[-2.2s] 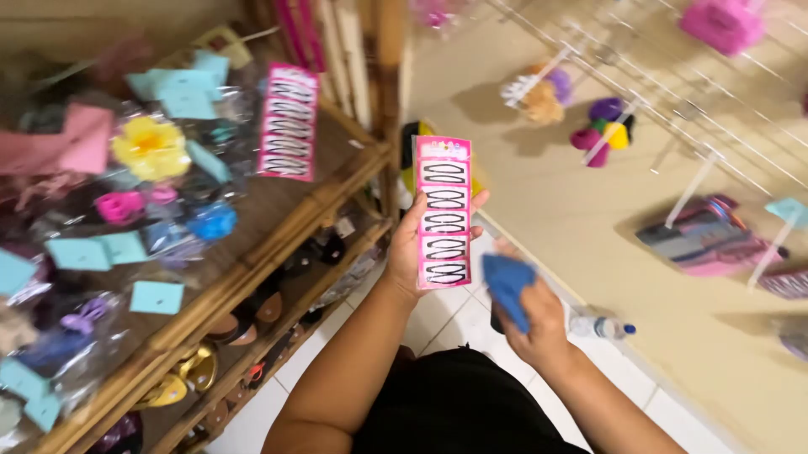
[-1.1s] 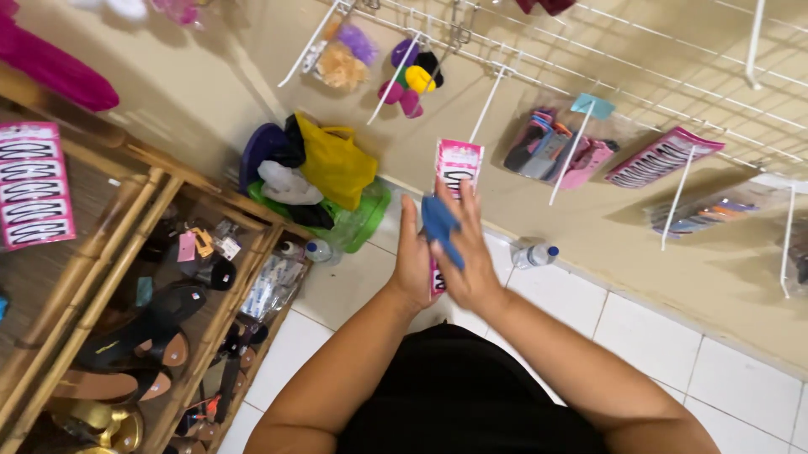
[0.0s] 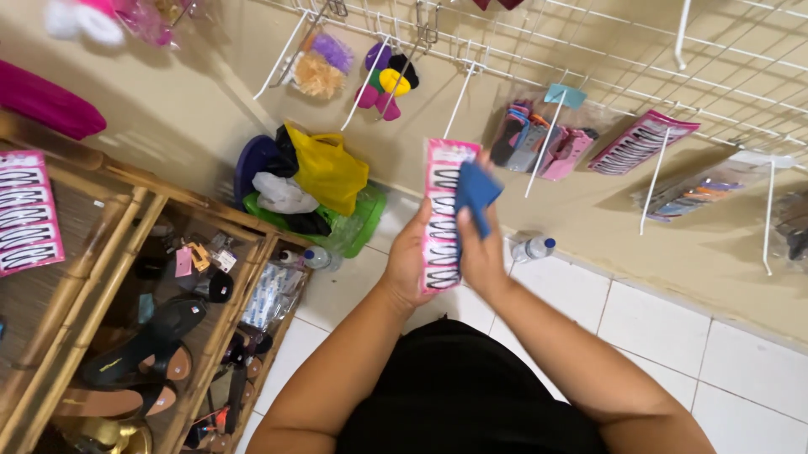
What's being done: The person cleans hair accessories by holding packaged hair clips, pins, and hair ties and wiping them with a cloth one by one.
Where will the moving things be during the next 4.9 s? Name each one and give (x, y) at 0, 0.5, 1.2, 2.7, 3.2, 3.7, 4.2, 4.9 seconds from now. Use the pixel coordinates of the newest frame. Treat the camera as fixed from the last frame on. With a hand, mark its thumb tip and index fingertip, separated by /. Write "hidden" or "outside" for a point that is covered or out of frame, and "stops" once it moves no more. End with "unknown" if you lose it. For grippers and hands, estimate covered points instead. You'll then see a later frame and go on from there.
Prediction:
blue cloth: (477, 192) (460, 166) (414, 248) (432, 187) (446, 165) (412, 265) (454, 239) (446, 213)
pink card of black hair clips: (446, 217) (438, 232) (434, 213) (433, 247) (441, 253) (414, 216) (427, 214) (423, 225)
left hand: (426, 201)/(461, 193) (425, 210)/(462, 200) (388, 199)/(444, 200) (417, 202)/(450, 194) (428, 210)/(465, 212) (378, 186)/(430, 181) (399, 185)/(454, 188) (400, 202)/(441, 190)
right hand: (462, 210)/(478, 165) (451, 182)/(452, 149) (408, 263)/(406, 240) (424, 213)/(433, 173) (440, 182)/(442, 160) (404, 294)/(403, 249) (439, 262)/(448, 218) (435, 230)/(453, 194)

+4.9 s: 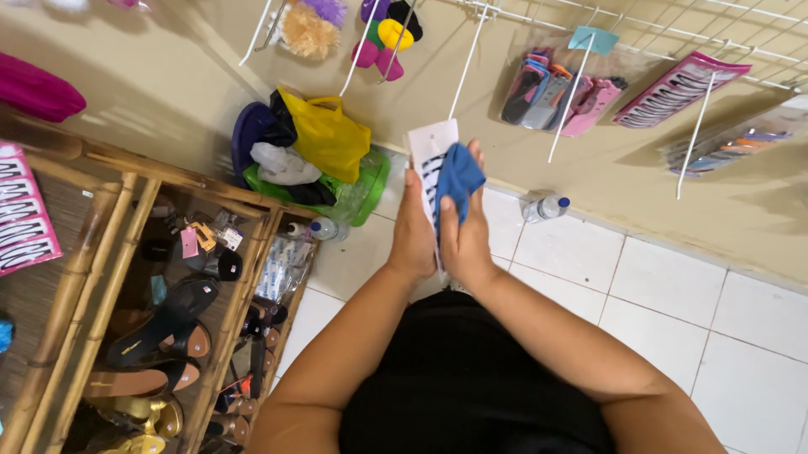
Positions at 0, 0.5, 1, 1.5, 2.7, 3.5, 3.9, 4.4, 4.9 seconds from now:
blue cloth: (458, 178) (479, 155) (439, 186) (448, 254) (481, 129) (435, 216) (453, 254) (523, 155) (628, 247)
pink card of black hair clips: (433, 193) (457, 206) (443, 191) (436, 193) (466, 222) (444, 201) (460, 200) (480, 237) (553, 259)
left hand: (407, 169)/(450, 152) (435, 172)/(470, 155) (409, 165)/(450, 155) (395, 157)/(442, 149) (431, 176)/(490, 165) (404, 164)/(462, 154) (421, 160)/(460, 139) (481, 191)/(509, 188) (583, 230)/(592, 229)
right hand: (448, 197)/(465, 155) (474, 170)/(479, 162) (436, 211)/(432, 179) (444, 262)/(447, 254) (477, 151)/(479, 120) (441, 234)/(437, 225) (456, 265)/(446, 245) (515, 174)/(524, 145) (598, 244)/(604, 233)

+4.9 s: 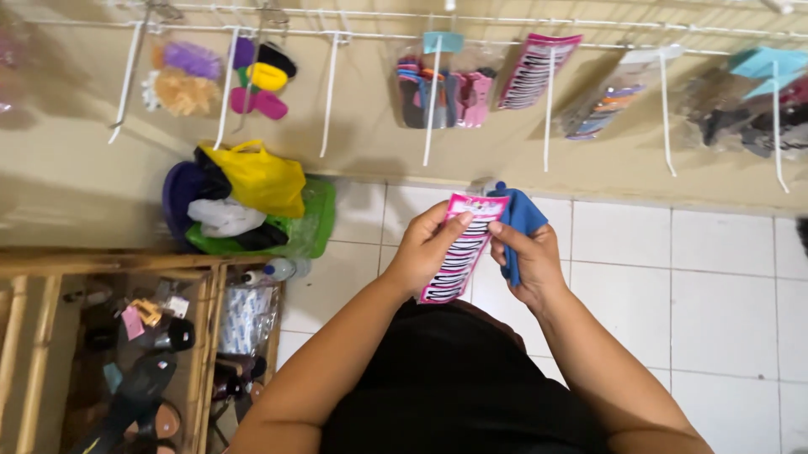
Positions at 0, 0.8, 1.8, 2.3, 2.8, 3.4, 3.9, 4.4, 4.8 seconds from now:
blue cloth: (519, 221) (583, 187) (578, 181) (584, 159) (594, 88) (588, 73) (597, 82) (439, 237) (262, 281)
pink card of black hair clips: (460, 248) (524, 205) (528, 188) (529, 166) (537, 102) (532, 87) (551, 68) stops
left hand: (467, 216)/(480, 213) (530, 176)/(535, 171) (530, 177)/(531, 172) (522, 162)/(513, 130) (482, 178)/(480, 167) (442, 201)/(446, 196) (414, 211)/(419, 205) (296, 258)/(302, 247) (92, 360)/(92, 339)
right hand: (491, 225)/(496, 213) (558, 182)/(565, 179) (555, 175)/(562, 169) (561, 152)/(567, 146) (573, 83)/(580, 74) (565, 67)/(573, 62) (582, 74)/(588, 71) (425, 239)/(426, 232) (248, 297)/(251, 280)

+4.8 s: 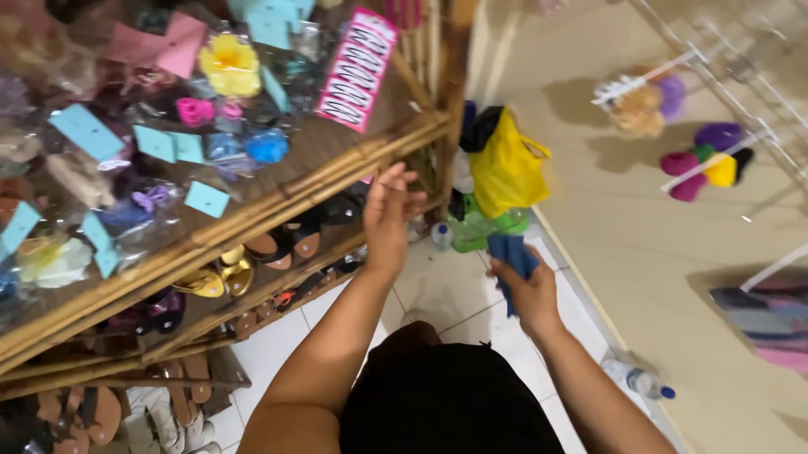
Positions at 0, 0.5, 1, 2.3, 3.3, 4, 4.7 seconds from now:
blue cloth: (510, 262) (405, 114) (386, 90) (573, 281) (797, 360) (795, 367) (736, 370)
pink card of black hair clips: (357, 69) (357, 69) (392, 49) (506, 208) (756, 381) (806, 408) outside
left hand: (397, 185)/(402, 169) (319, 164)/(333, 141) (320, 166)/(329, 141) (484, 171)/(530, 174) (726, 321)/(782, 354) (773, 338)/outside (763, 312)/outside
right hand: (493, 261)/(499, 249) (388, 134)/(411, 104) (365, 121)/(390, 84) (538, 286)/(553, 260) (780, 379)/outside (775, 387)/(787, 360) (712, 389)/(719, 361)

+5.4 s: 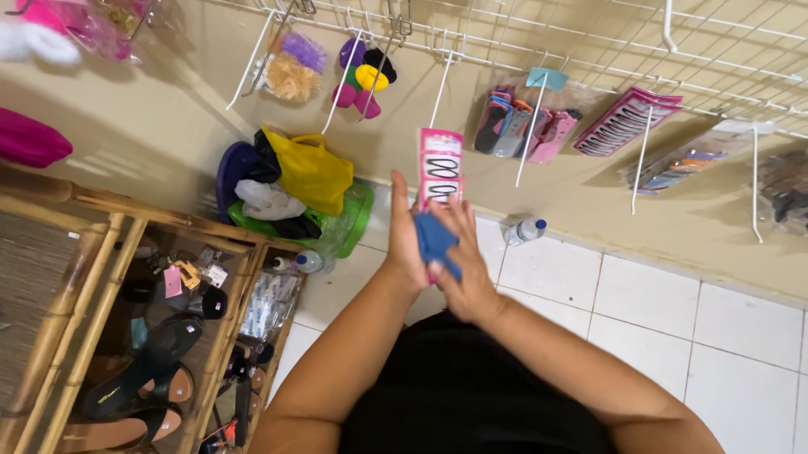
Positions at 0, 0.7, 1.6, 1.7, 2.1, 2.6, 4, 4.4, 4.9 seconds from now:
blue cloth: (436, 241) (440, 242) (427, 262) (434, 225) (508, 196) (442, 247) (434, 271) (448, 234) (442, 201)
pink card of black hair clips: (441, 198) (438, 210) (437, 208) (448, 217) (459, 212) (454, 203) (434, 201) (459, 208) (454, 226)
left hand: (391, 178)/(455, 176) (391, 181)/(448, 199) (387, 188)/(443, 183) (402, 187)/(464, 187) (441, 193)/(458, 180) (426, 190)/(469, 181) (395, 177)/(444, 164) (427, 192)/(475, 184) (423, 207)/(457, 184)
right hand: (431, 262)/(425, 234) (434, 260)/(449, 260) (431, 278)/(417, 252) (441, 247)/(429, 218) (514, 184)/(507, 157) (440, 266)/(440, 224) (448, 276)/(425, 262) (450, 247)/(447, 209) (436, 221)/(440, 177)

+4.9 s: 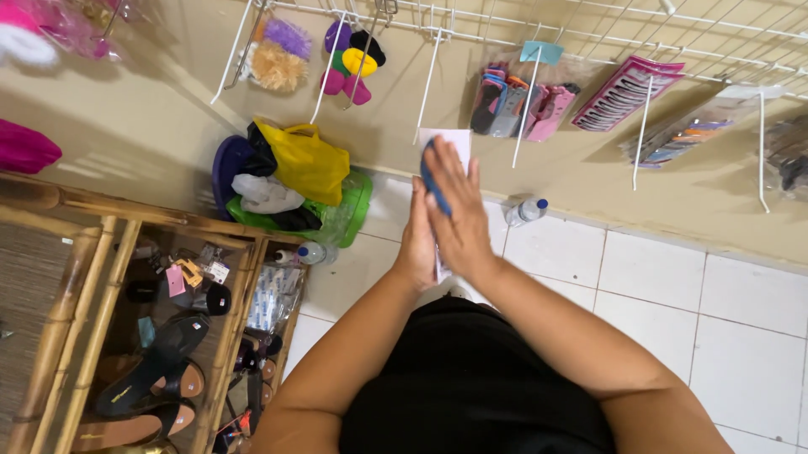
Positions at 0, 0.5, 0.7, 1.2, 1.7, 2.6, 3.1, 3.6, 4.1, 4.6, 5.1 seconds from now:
blue cloth: (433, 177) (437, 203) (458, 141) (437, 226) (510, 248) (447, 151) (458, 230) (493, 170) (506, 208) (687, 211) (661, 227)
pink card of black hair clips: (447, 202) (453, 200) (452, 211) (432, 181) (438, 186) (460, 226) (470, 204) (468, 206) (510, 202) (571, 233) (591, 237)
left hand: (414, 184)/(449, 158) (414, 185)/(455, 164) (433, 188)/(464, 169) (393, 167)/(444, 159) (439, 169)/(436, 153) (409, 173)/(471, 166) (419, 175)/(486, 169) (443, 173)/(486, 163) (477, 169)/(527, 176) (582, 208)/(593, 210) (600, 205)/(605, 210)
right hand: (428, 197)/(430, 151) (434, 211)/(429, 168) (455, 154)/(458, 111) (428, 243)/(433, 199) (497, 244)/(501, 211) (444, 168)/(438, 124) (455, 242)/(446, 210) (488, 190)/(492, 151) (498, 230)/(501, 194) (688, 207)/(697, 183) (634, 218)/(641, 209)

